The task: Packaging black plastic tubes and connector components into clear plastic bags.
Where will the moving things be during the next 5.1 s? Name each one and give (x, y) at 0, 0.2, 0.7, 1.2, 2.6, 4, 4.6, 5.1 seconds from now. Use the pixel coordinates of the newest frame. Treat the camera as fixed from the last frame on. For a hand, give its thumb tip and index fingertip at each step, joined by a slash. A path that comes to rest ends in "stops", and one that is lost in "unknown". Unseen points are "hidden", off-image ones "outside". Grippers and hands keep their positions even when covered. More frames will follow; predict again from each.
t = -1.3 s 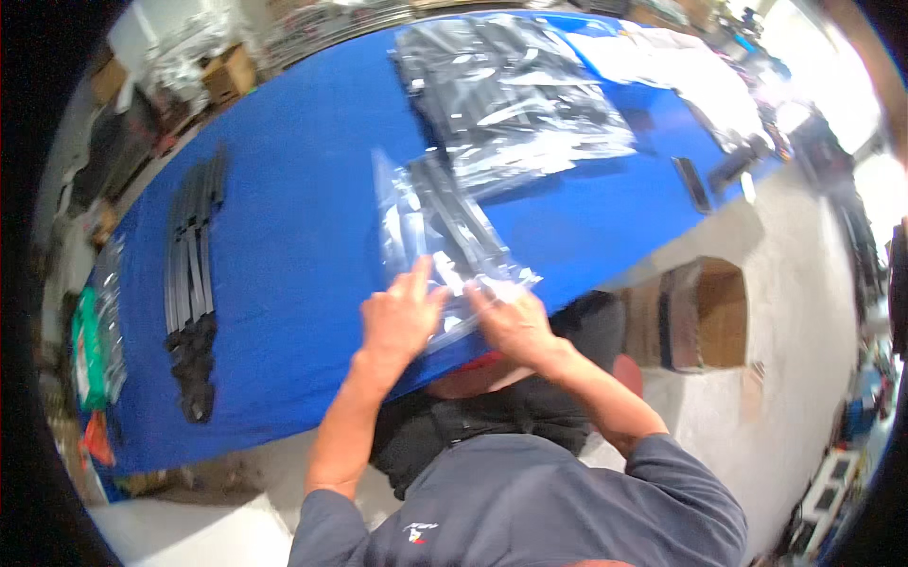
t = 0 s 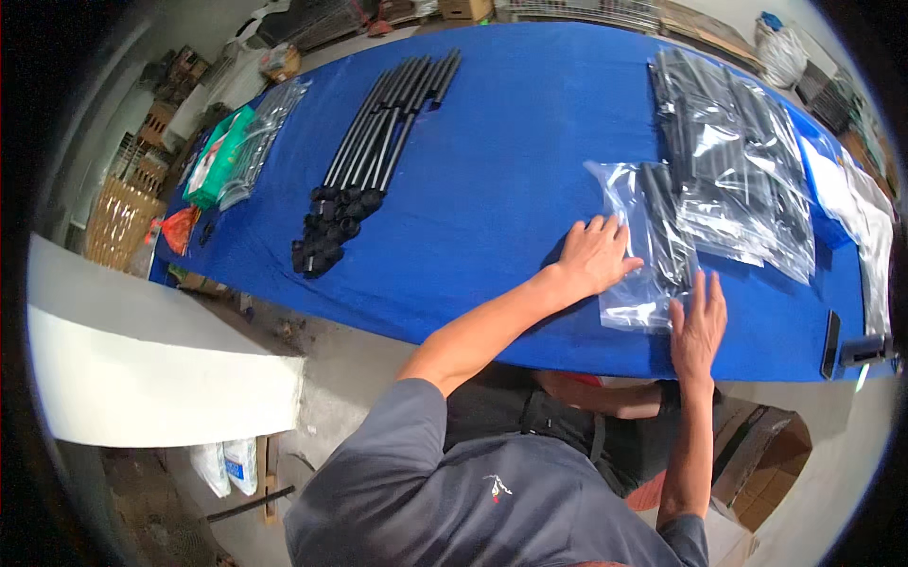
black plastic tube: (445, 78) (445, 78) (452, 78) (450, 90) (460, 202) (466, 143) (467, 172) (502, 245)
pair of black plastic tubes: (427, 82) (427, 82) (427, 82) (427, 82) (474, 70) (436, 146) (439, 153) (439, 153)
left hand: (635, 260)/(621, 231) (575, 210)/(563, 197) (453, 88)/(451, 75) (453, 105)/(453, 95) (481, 78)/(477, 70) (472, 158)/(453, 131) (471, 189)/(472, 177) (431, 212)/(428, 196)
right hand: (679, 303)/(697, 272) (718, 331)/(735, 310) (723, 345)/(732, 334) (714, 334)/(722, 326) (708, 342)/(718, 334) (702, 318)/(714, 310) (706, 321)/(733, 303) (564, 353)/(585, 304)

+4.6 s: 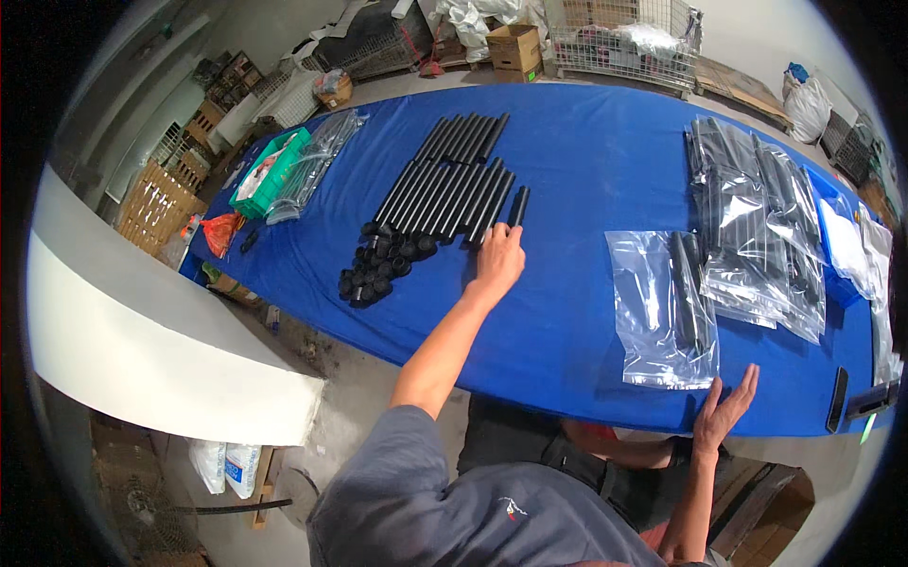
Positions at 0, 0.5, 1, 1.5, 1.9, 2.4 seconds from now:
black plastic tube: (514, 227) (541, 299) (536, 297) (575, 403) (590, 438) (519, 422)
round black connector: hidden hidden hidden (494, 315) (557, 353) (557, 353)
left hand: (516, 243)/(518, 231) (479, 260)/(478, 245) (431, 249)/(435, 238) (496, 323)/(498, 298) (546, 361)/(548, 328) (542, 425)/(542, 384)
right hand: (719, 378)/(745, 362) (588, 401)/(612, 357) (508, 351)/(556, 310) (578, 455)/(598, 429) (593, 477)/(604, 463) (525, 464)/(534, 425)

